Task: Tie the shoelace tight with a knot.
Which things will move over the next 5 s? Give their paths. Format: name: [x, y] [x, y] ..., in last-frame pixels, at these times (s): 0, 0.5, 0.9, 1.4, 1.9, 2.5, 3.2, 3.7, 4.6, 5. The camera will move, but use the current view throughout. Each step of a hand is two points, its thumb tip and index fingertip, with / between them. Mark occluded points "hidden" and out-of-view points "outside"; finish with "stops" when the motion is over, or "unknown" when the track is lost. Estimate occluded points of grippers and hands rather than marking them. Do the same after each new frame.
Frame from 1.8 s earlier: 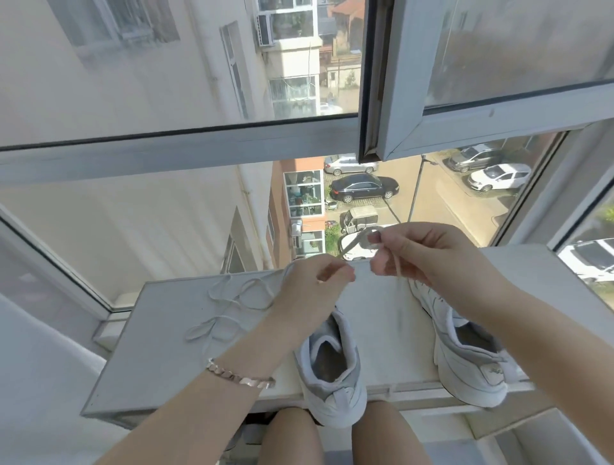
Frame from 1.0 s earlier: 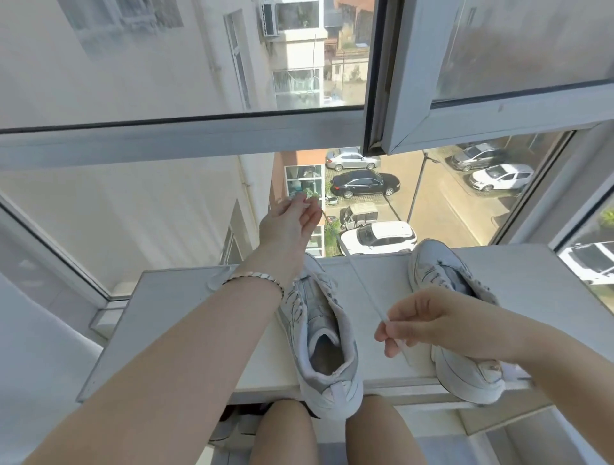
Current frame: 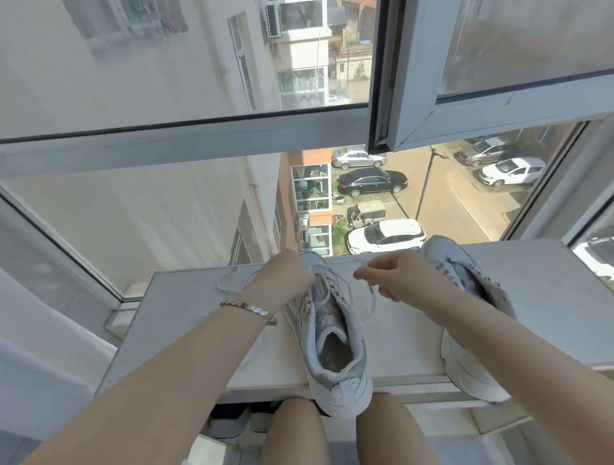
white sneaker: [326, 331] [326, 331] [326, 344] [323, 346] [322, 346] [319, 348] [318, 348] [313, 353] stops
white flat shoelace: [341, 264] [362, 257] [350, 261] [331, 261] [330, 262] [326, 263] [326, 263] [318, 282] [345, 295] [324, 282]
left hand: [306, 274]/[296, 280] [340, 244]/[348, 232] [350, 307]/[338, 291] [342, 316]/[331, 322] [338, 312]/[338, 289] [336, 312]/[333, 285] [341, 315]/[335, 290] [340, 315]/[318, 277] [326, 302]/[309, 271] [330, 302]/[308, 271]
right hand: [353, 268]/[359, 283] [378, 260]/[378, 276] [364, 276]/[362, 289] [341, 275]/[347, 283] [333, 274]/[339, 277] [328, 279]/[331, 284] [333, 289]/[334, 286] [329, 296]/[321, 299] [393, 311]/[388, 324] [316, 286]/[342, 304]

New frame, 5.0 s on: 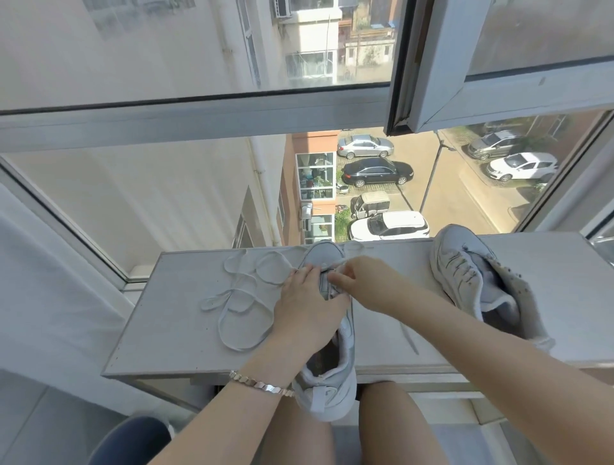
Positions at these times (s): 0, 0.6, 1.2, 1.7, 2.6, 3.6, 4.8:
white flat shoelace: [336, 268] [373, 298] [339, 270] [339, 265] [345, 268] [342, 259] [343, 261]
left hand: [341, 288]/[318, 256] [339, 288]/[326, 264] [340, 286]/[322, 259] [340, 286]/[317, 258] [341, 287]/[316, 258] [341, 287]/[317, 258] [331, 259]/[328, 263]
right hand: [327, 271]/[354, 290] [394, 305]/[413, 318] [331, 256]/[345, 268] [340, 257]/[341, 265] [347, 275]/[342, 270] [344, 249]/[347, 253] [354, 256]/[360, 254]

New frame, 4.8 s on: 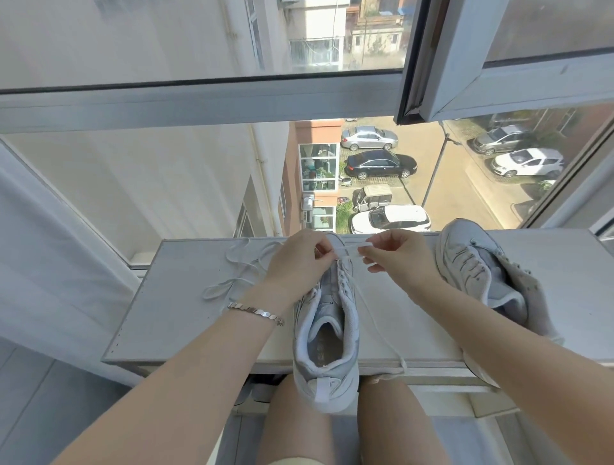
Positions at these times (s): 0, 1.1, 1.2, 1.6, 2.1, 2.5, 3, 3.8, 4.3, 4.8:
white sneaker: [326, 321] [324, 326] [323, 325] [323, 325] [325, 327] [325, 324] [355, 310] [352, 315] stops
white flat shoelace: [347, 253] [343, 264] [342, 263] [368, 291] [312, 265] [308, 257] [292, 237] [307, 238] [328, 256] [341, 251]
left hand: [335, 250]/[332, 255] [313, 263]/[311, 274] [312, 263]/[309, 277] [315, 265]/[312, 277] [305, 260]/[305, 258] [286, 245]/[281, 256] [250, 223]/[254, 239] [290, 194]/[294, 199] [309, 232]/[303, 238] [355, 261]/[362, 263]
right hand: [359, 248]/[366, 247] [347, 261]/[349, 272] [354, 260]/[357, 273] [384, 264]/[385, 270] [329, 280]/[341, 276] [340, 276]/[348, 280] [373, 265]/[384, 267] [315, 257]/[312, 288] [375, 238]/[364, 275] [328, 206]/[302, 223]

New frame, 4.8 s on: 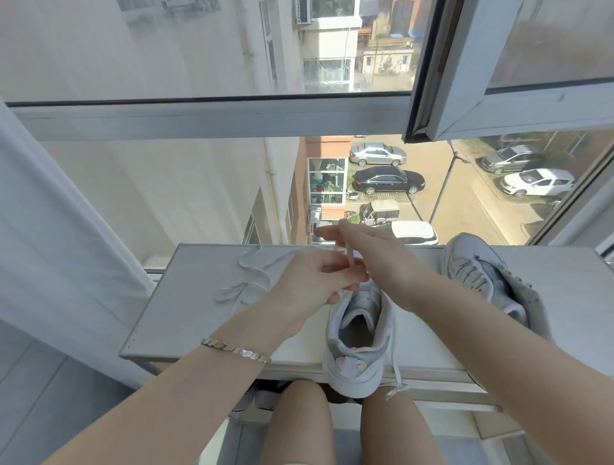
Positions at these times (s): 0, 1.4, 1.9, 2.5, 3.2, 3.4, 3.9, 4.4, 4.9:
white sneaker: [358, 318] [380, 330] [380, 326] [384, 327] [384, 329] [383, 329] [380, 338] [383, 341] [368, 321]
white flat shoelace: [350, 257] [323, 272] [329, 265] [337, 276] [330, 273] [328, 272] [340, 267] [350, 269] [358, 262]
left hand: [363, 267]/[370, 269] [340, 281]/[340, 279] [338, 285]/[345, 277] [344, 292]/[350, 284] [346, 289]/[347, 283] [350, 289]/[349, 286] [360, 285]/[346, 269] [391, 315]/[352, 270] [373, 294]/[338, 257]
right hand: [339, 215]/[315, 230] [348, 281]/[343, 276] [349, 286]/[343, 280] [345, 290]/[343, 283] [358, 278]/[367, 277] [356, 279]/[359, 278] [355, 278]/[367, 290] [359, 291]/[375, 290] [374, 261]/[369, 270]

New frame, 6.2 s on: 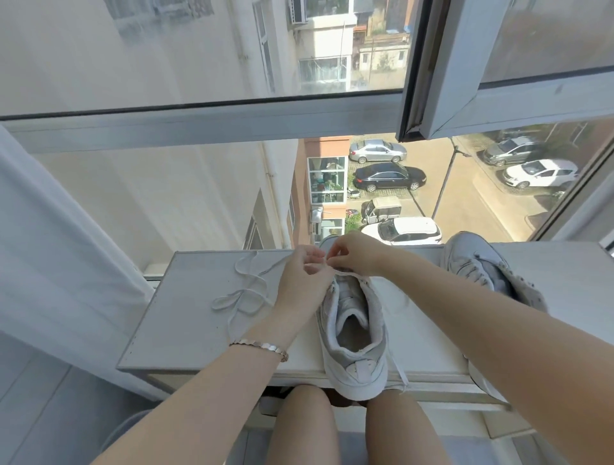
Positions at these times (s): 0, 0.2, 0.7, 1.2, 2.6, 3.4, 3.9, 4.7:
white sneaker: [351, 318] [353, 318] [346, 318] [345, 327] [350, 330] [355, 333] stops
white flat shoelace: [338, 271] [345, 279] [348, 275] [309, 288] [294, 294] [321, 292] [328, 279] [364, 248]
left hand: [328, 268]/[330, 254] [350, 291]/[349, 278] [340, 273]/[349, 278] [265, 269]/[266, 290] [276, 250]/[274, 261] [315, 287]/[314, 297] [323, 248]/[328, 269] [350, 232]/[365, 239]
right hand: [325, 258]/[327, 263] [329, 252]/[330, 262] [331, 256]/[329, 251] [321, 263]/[318, 266] [313, 265]/[311, 269] [330, 272]/[319, 268] [335, 276]/[351, 297] [377, 240]/[374, 258]

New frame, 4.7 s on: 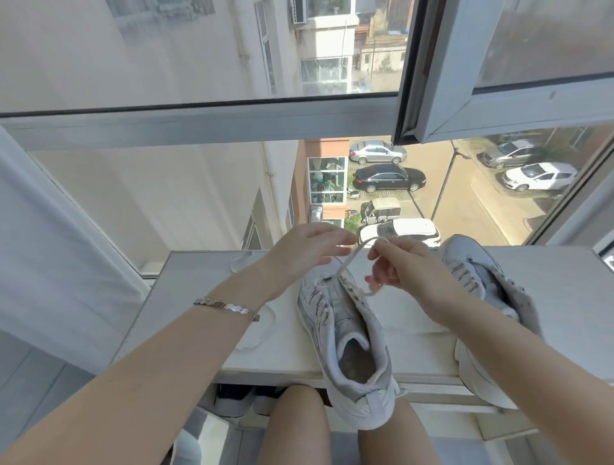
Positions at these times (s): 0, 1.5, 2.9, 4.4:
white flat shoelace: [357, 251] [360, 258] [365, 252] [353, 281]
left hand: [344, 234]/[358, 242] [359, 223]/[376, 243] [334, 248]/[325, 243] [377, 323]/[354, 283]
right hand: [370, 243]/[367, 262] [359, 244]/[361, 270] [373, 260]/[365, 261] [342, 281]/[355, 288]

